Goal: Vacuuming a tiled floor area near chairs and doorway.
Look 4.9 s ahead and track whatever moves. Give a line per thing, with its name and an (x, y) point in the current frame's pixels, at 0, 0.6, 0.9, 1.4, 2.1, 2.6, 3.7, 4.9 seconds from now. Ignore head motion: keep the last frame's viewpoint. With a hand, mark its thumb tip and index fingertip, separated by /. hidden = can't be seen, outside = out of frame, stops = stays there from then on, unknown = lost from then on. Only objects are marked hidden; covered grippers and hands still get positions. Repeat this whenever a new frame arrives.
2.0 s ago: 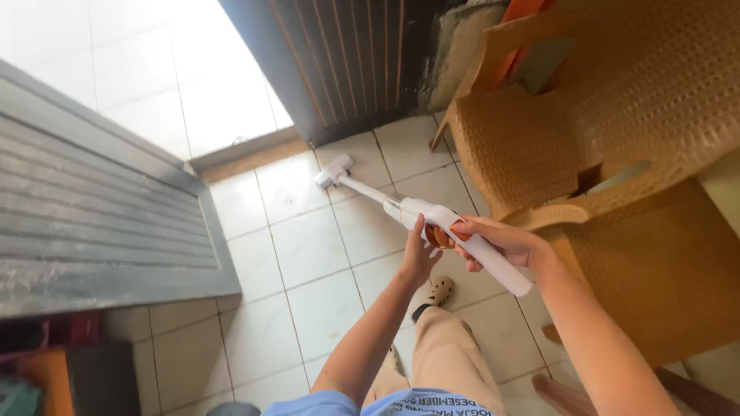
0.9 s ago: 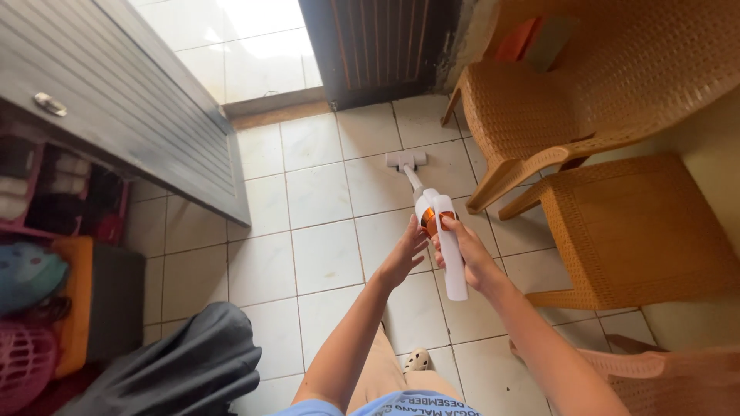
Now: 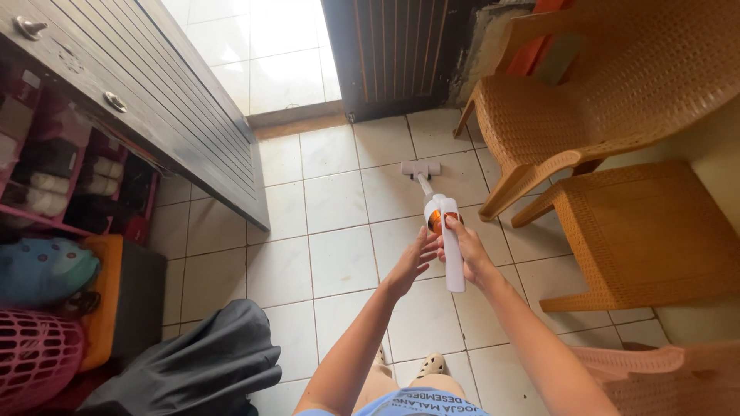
white and copper stick vacuum cleaner: (437, 210) (430, 209) (429, 207) (434, 208) (434, 208) (433, 208) (438, 207) (440, 147)
left hand: (422, 229)/(436, 234) (417, 222)/(434, 225) (417, 221)/(435, 225) (416, 223)/(432, 228) (415, 223)/(431, 228) (414, 223)/(430, 227) (418, 221)/(428, 226) (415, 185)/(422, 168)
right hand: (450, 218)/(440, 230) (444, 218)/(435, 231) (444, 220)/(432, 231) (448, 219)/(438, 228) (448, 219)/(439, 229) (448, 219)/(440, 229) (436, 235)/(442, 232) (441, 175)/(445, 175)

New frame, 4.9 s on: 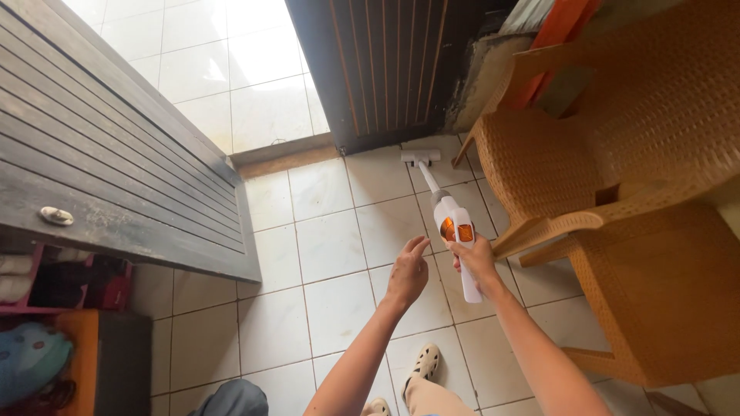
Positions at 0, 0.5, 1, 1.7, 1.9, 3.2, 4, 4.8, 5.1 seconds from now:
white and copper stick vacuum cleaner: (446, 211) (450, 197) (455, 236) (461, 241) (465, 224) (444, 233) (420, 220) (400, 222) (383, 209)
left hand: (420, 259)/(427, 239) (420, 252)/(418, 233) (419, 269)/(418, 246) (416, 271)/(417, 249) (418, 264)/(419, 243) (408, 264)/(407, 243) (386, 264)/(383, 243) (361, 271)/(359, 250) (348, 276)/(345, 255)
right hand: (448, 244)/(452, 243) (454, 227)/(459, 221) (462, 283)/(467, 271) (472, 288)/(482, 279) (478, 267)/(483, 256) (466, 285)/(470, 271) (438, 265)/(443, 254) (418, 259)/(425, 248) (398, 239)/(400, 227)

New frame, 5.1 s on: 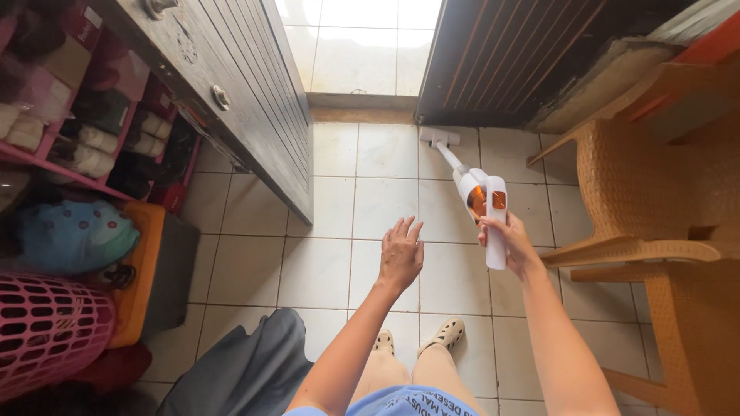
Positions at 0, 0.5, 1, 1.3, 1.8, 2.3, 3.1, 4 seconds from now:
white and copper stick vacuum cleaner: (472, 185) (497, 230) (501, 200) (511, 167) (518, 137) (499, 138) (506, 144) (520, 165)
left hand: (419, 245)/(419, 223) (438, 244)/(439, 222) (433, 229)/(435, 207) (425, 196)/(426, 174) (450, 151)/(457, 132) (457, 138)/(472, 123) (458, 147)/(476, 137) (460, 157)/(478, 148)
right hand: (483, 218)/(483, 207) (518, 277)/(519, 269) (501, 239)/(507, 237) (502, 202)/(509, 201) (505, 178)/(511, 178) (475, 179)/(483, 184) (464, 174)/(470, 182) (477, 195)/(483, 199)

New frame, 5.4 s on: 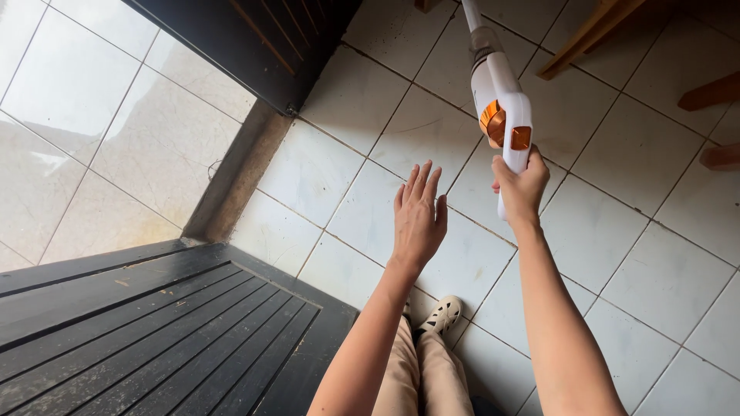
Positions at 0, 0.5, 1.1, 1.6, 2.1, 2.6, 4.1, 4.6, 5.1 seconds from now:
white and copper stick vacuum cleaner: (493, 83) (498, 146) (493, 139) (518, 99) (537, 65) (524, 122) (527, 228) (545, 241) (617, 324)
left hand: (441, 198)/(437, 168) (441, 200)/(437, 173) (443, 199)/(441, 172) (446, 194)/(444, 167) (448, 192)/(447, 164) (457, 205)/(455, 177) (454, 243)/(456, 210) (463, 246)/(470, 214) (497, 253)/(507, 222)
right hand: (495, 161)/(504, 156) (500, 234)/(510, 235) (478, 221)/(488, 224) (497, 175)/(507, 172) (520, 132)/(530, 130) (503, 201)/(515, 198) (524, 305)/(524, 302) (551, 335)/(549, 332) outside

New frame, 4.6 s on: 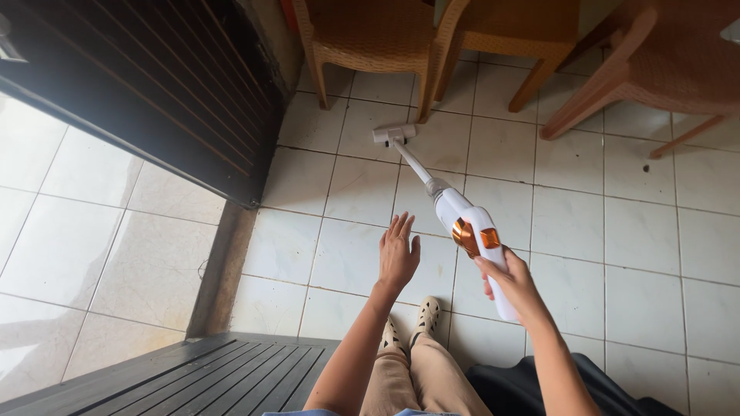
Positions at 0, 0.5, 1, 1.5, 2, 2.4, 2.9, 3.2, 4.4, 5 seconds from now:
white and copper stick vacuum cleaner: (451, 207) (507, 236) (501, 197) (508, 157) (505, 129) (500, 108) (501, 95) (509, 109) (525, 104) (531, 83)
left hand: (415, 239)/(410, 216) (437, 234)/(434, 212) (443, 231)/(442, 209) (452, 214)/(449, 192) (458, 191)/(455, 171) (462, 178)/(461, 157) (462, 176)/(462, 156) (464, 179)/(463, 159) (472, 170)/(473, 150) (476, 166)/(477, 146)
right hand: (478, 260)/(481, 263) (541, 300)/(545, 310) (510, 246)/(512, 251) (515, 200)/(516, 204) (506, 178)/(509, 178) (498, 157)/(501, 155) (498, 142)/(501, 141) (512, 159)/(515, 159) (521, 149)/(524, 149) (527, 123)/(530, 122)

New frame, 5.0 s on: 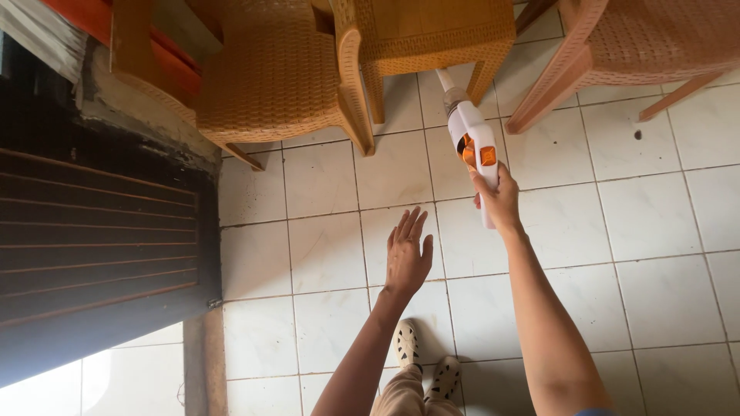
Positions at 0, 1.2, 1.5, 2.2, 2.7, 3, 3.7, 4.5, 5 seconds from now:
white and copper stick vacuum cleaner: (466, 125) (491, 271) (492, 251) (549, 277) (600, 298) (613, 253) (608, 234) (593, 145) (591, 114)
left hand: (428, 238)/(423, 213) (440, 284)/(436, 256) (444, 289)/(439, 261) (480, 296)/(479, 265) (515, 293)/(517, 263) (528, 269)/(532, 240) (543, 240)/(549, 213) (540, 193)/(543, 169) (538, 181)/(539, 161)
right hand: (473, 174)/(478, 168) (510, 344)/(513, 331) (500, 306)/(505, 302) (560, 336)/(566, 334) (607, 367)/(610, 363) (609, 322)/(614, 324) (612, 320)/(612, 314) (590, 218)/(593, 213) (580, 180)/(584, 176)

